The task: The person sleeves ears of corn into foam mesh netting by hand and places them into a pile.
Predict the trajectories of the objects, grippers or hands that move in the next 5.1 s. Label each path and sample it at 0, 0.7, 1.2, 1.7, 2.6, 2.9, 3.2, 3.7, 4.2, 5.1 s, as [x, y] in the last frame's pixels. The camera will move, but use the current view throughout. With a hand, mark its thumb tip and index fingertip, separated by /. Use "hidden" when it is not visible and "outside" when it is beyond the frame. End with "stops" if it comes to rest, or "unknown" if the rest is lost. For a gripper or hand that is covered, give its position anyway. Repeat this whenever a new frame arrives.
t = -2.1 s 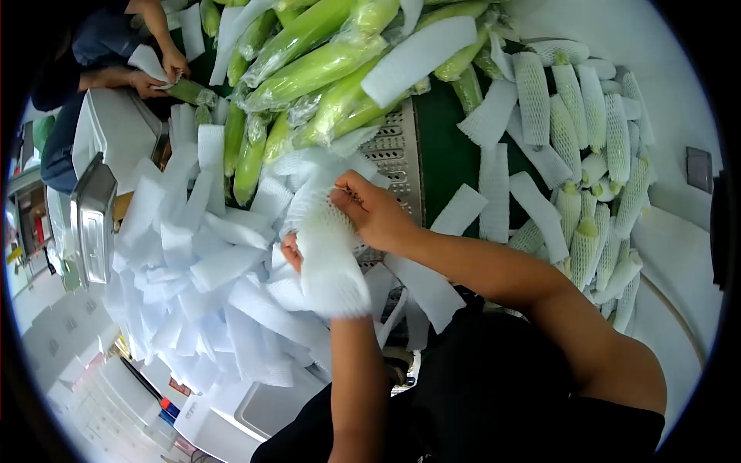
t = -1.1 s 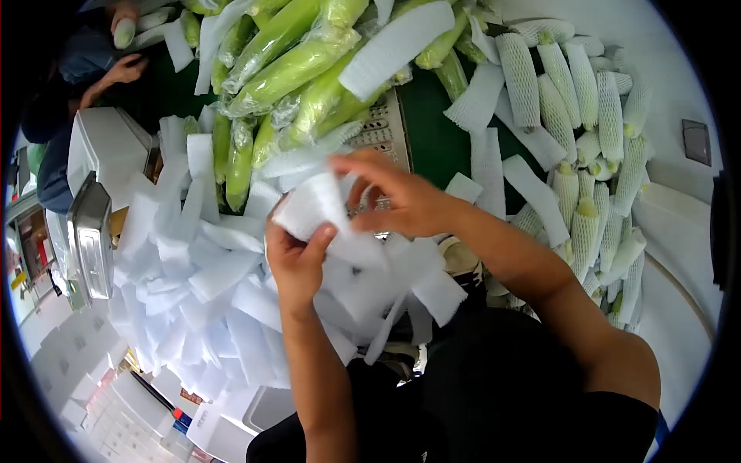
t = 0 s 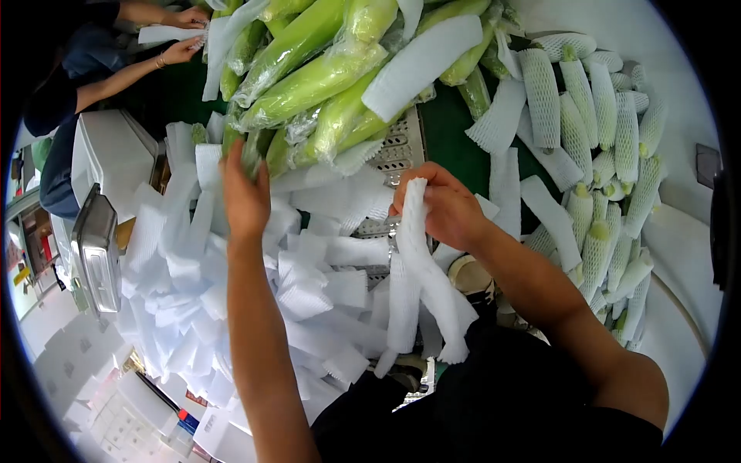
white foam mesh sleeve: [428, 272] [420, 238] [414, 280] [418, 315] [409, 208] [382, 238] [441, 225] hidden hidden hidden
ear of corn: [254, 153] [368, 263] [366, 262] hidden hidden [369, 243] [448, 216] hidden hidden hidden
white foam mesh sleeve: [419, 64] [419, 64] [419, 64] [419, 64] [419, 64] [419, 64] [419, 64] [474, 108] [443, 284] [300, 200]
left hand: [268, 169]/[237, 147] [379, 243]/[373, 228] [395, 252]/[369, 218] [399, 253]/[385, 229] [369, 279]/[370, 240] [362, 250]/[360, 237] [426, 257]/[423, 221] [422, 237]/[414, 214] [398, 244]/[383, 218] [281, 189]/[281, 172]
right hand: [421, 190]/[410, 189] [413, 187]/[397, 175] [459, 291]/[418, 272] [410, 253]/[407, 227] [408, 228]/[391, 217] [395, 220]/[386, 214] [429, 257]/[422, 221] [482, 97]/[505, 73] [420, 240]/[400, 226] [336, 179]/[342, 164]

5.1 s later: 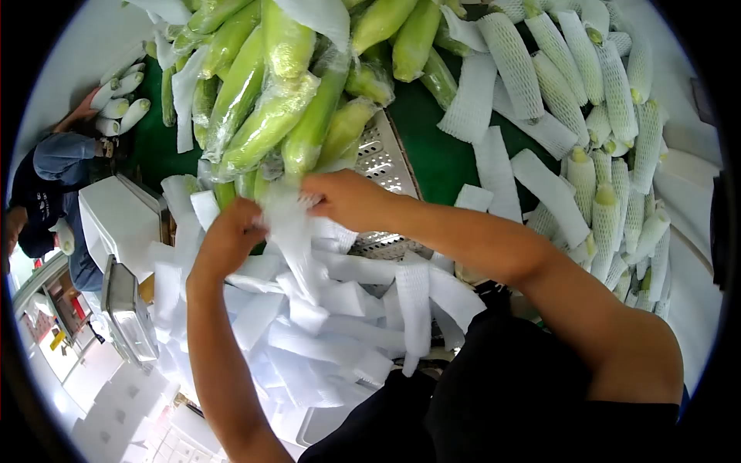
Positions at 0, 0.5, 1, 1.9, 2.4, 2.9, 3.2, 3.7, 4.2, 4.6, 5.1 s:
white foam mesh sleeve: [289, 231] [458, 144] [340, 265] hidden hidden hidden hidden hidden hidden hidden hidden
ear of corn: [264, 191] [345, 149] [338, 270] hidden hidden hidden hidden hidden hidden hidden hidden
white foam mesh sleeve: [472, 201] [472, 201] [472, 201] [449, 244] [418, 294] [429, 283] [419, 301] [402, 288] [373, 269] [453, 193] [643, 117]
ear of corn: hidden hidden [369, 208] [369, 208] [369, 208] [369, 208] [369, 208] [369, 208] [382, 209] [456, 205] [644, 131]
left hand: [267, 229]/[263, 213] [354, 212]/[336, 194] [338, 253]/[332, 241] [397, 262]/[390, 249] [405, 286]/[330, 258] [392, 279]/[357, 255] [383, 277]/[352, 263] [342, 302]/[342, 275] [370, 222]/[372, 207] [442, 187]/[436, 169] [550, 211]/[557, 181]
right hand: [311, 210]/[314, 194] [376, 148]/[372, 132] [368, 237]/[369, 229] [457, 225]/[453, 215] [389, 277]/[377, 243] [362, 284]/[369, 271] [365, 278]/[357, 262] [336, 285]/[350, 267] [398, 199]/[408, 192] [470, 162]/[471, 160] [626, 158]/[617, 124]

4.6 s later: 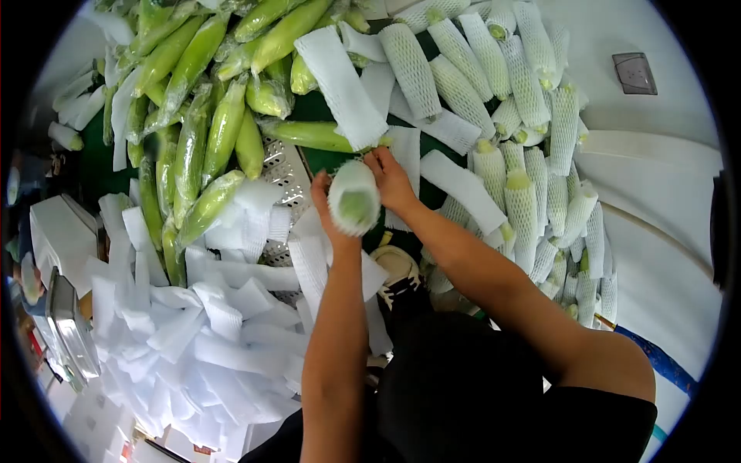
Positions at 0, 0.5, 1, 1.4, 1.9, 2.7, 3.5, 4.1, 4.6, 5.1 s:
white foam mesh sleeve: [354, 197] [535, 87] hidden hidden hidden hidden hidden hidden hidden hidden
ear of corn: [355, 206] [533, 98] hidden hidden hidden hidden hidden hidden hidden hidden
white foam mesh sleeve: [310, 269] [310, 269] [324, 282] [289, 265] [349, 244] [375, 213] [359, 259] [472, 116] hidden hidden
ear of corn: [318, 135] [318, 135] [318, 135] [318, 135] [322, 148] [303, 212] [360, 248] [467, 130] hidden hidden
white foam mesh sleeve: [340, 87] [340, 87] [340, 87] [340, 87] [340, 87] [340, 87] [340, 87] [430, 22] stops
white foam mesh sleeve: hidden [308, 227] [308, 227] [308, 227] [308, 227] [308, 227] [308, 227] [326, 249] [334, 260] [287, 287]
left hand: [340, 190]/[332, 173] [424, 185]/[420, 151] [271, 249]/[271, 246] [294, 197]/[294, 196] [296, 134]/[272, 130] [297, 230]/[294, 199] [335, 247]/[334, 241] [387, 215]/[383, 179] [321, 248]/[301, 225] [276, 223]/[262, 216]
right hand: [366, 164]/[368, 162] [516, 127]/[504, 98] [309, 254]/[287, 238] [302, 216]/[305, 191] [388, 186]/[376, 153] [332, 174]/[319, 171] [365, 209]/[363, 211] [489, 158]/[478, 110] [324, 234]/[319, 204] [300, 231]/[295, 213]

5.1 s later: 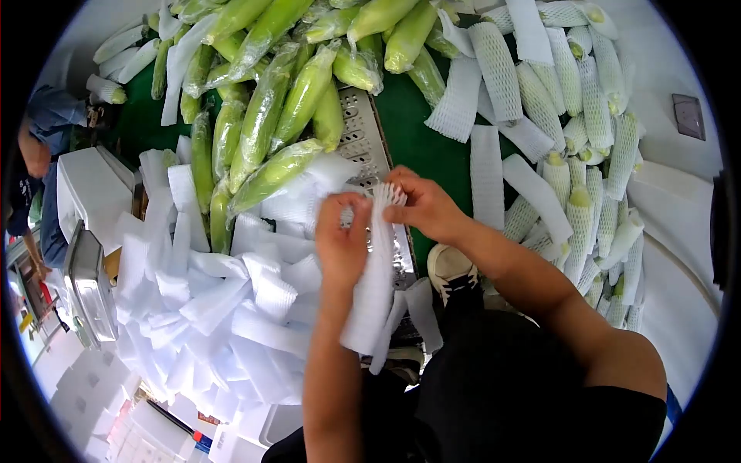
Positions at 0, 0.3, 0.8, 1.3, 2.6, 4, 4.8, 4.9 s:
white foam mesh sleeve: [374, 272] [488, 253] [425, 176] [324, 167] hidden hidden hidden hidden
ear of corn: [276, 175] [259, 185] [354, 205] [321, 149] hidden hidden hidden hidden
white foam mesh sleeve: hidden hidden hidden hidden [404, 268] [371, 200] [602, 61] [605, 42]
ear of corn: [262, 118] [262, 118] [262, 118] [262, 118] [262, 118] [370, 229] [603, 62] [602, 42]
white foam mesh sleeve: hidden hidden hidden hidden hidden [290, 219] [290, 219] [342, 206]
left hand: [359, 202]/[346, 192] [313, 164]/[321, 133] [368, 225]/[340, 184] [314, 205]/[300, 190] [353, 246]/[338, 208] [363, 256]/[360, 231] [339, 216]/[339, 174] [335, 197]/[336, 161]
right hand: [387, 214]/[382, 195] [434, 181]/[443, 169] [359, 177]/[355, 157] [335, 201]/[332, 171] [366, 228]/[357, 213] [380, 202]/[371, 193] [578, 117]/[559, 88] [484, 141]/[482, 105]

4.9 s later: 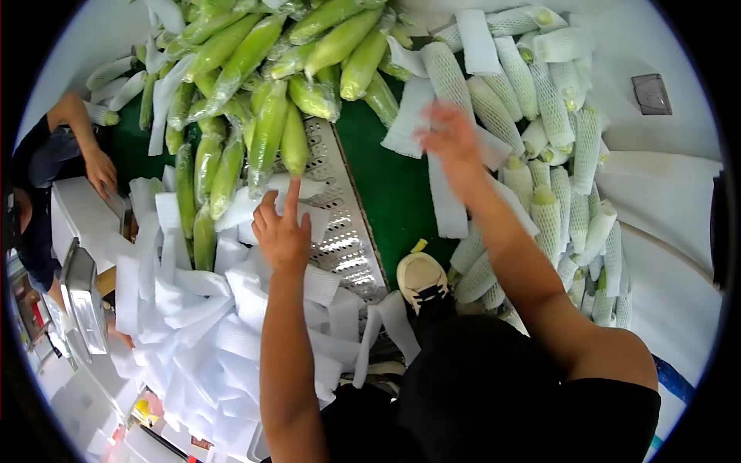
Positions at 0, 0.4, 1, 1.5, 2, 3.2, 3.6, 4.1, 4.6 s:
white foam mesh sleeve: [303, 222] [362, 241] [311, 147] [389, 200] [339, 226] hidden hidden hidden hidden
ear of corn: [267, 134] [267, 134] [273, 102] [331, 219] [342, 234] hidden hidden hidden hidden
white foam mesh sleeve: hidden hidden hidden hidden hidden [293, 203] [375, 258] [337, 281] [290, 242]
ear of corn: [227, 174] [227, 174] [227, 174] [227, 174] [227, 174] [227, 174] [227, 174] [231, 172] [289, 165]
left hand: [302, 217]/[299, 184] [314, 210]/[301, 195] [300, 106]/[267, 78] [346, 224]/[337, 195] [318, 217]/[304, 213] [295, 216]/[289, 210] [325, 218]/[322, 211] [242, 208]/[219, 188] [311, 233]/[301, 214]
right hand: [426, 151]/[425, 119] [352, 221]/[313, 178] [375, 157]/[389, 150] [330, 177]/[331, 169] [329, 182]/[328, 178] [313, 224]/[305, 182] [328, 203]/[333, 197] [350, 235]/[348, 219] [318, 178]/[300, 173]

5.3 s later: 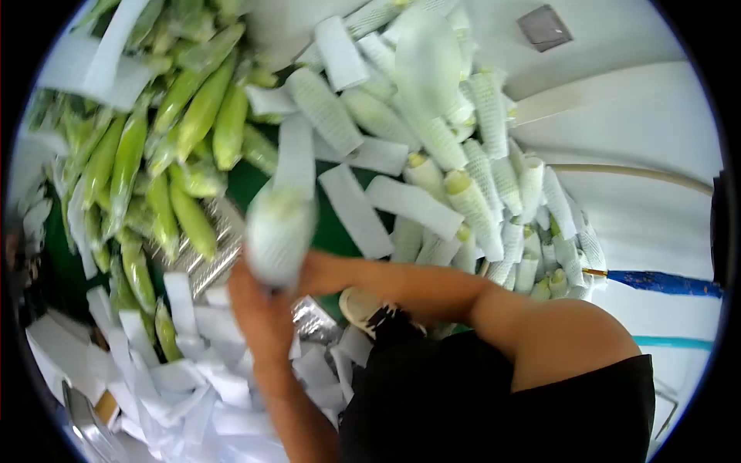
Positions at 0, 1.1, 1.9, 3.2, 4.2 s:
white foam mesh sleeve: [280, 237] [405, 98] [405, 98] hidden hidden
ear of corn: [281, 220] [405, 98] [405, 98] hidden hidden
white foam mesh sleeve: hidden [284, 359] [209, 256] [338, 182] hidden
ear of corn: [193, 220] [193, 220] [184, 210] [338, 182] hidden
white foam mesh sleeve: hidden [252, 263] [252, 263] [252, 263] [271, 295]
left hand: [274, 285]/[258, 247] [244, 321]/[225, 316] [180, 229]/[184, 224] [293, 306]/[279, 287] [284, 336]/[259, 305]
right hand: [287, 296]/[259, 251] [243, 327]/[222, 305] [195, 212]/[203, 216] [323, 198]/[322, 211] [261, 304]/[242, 274]

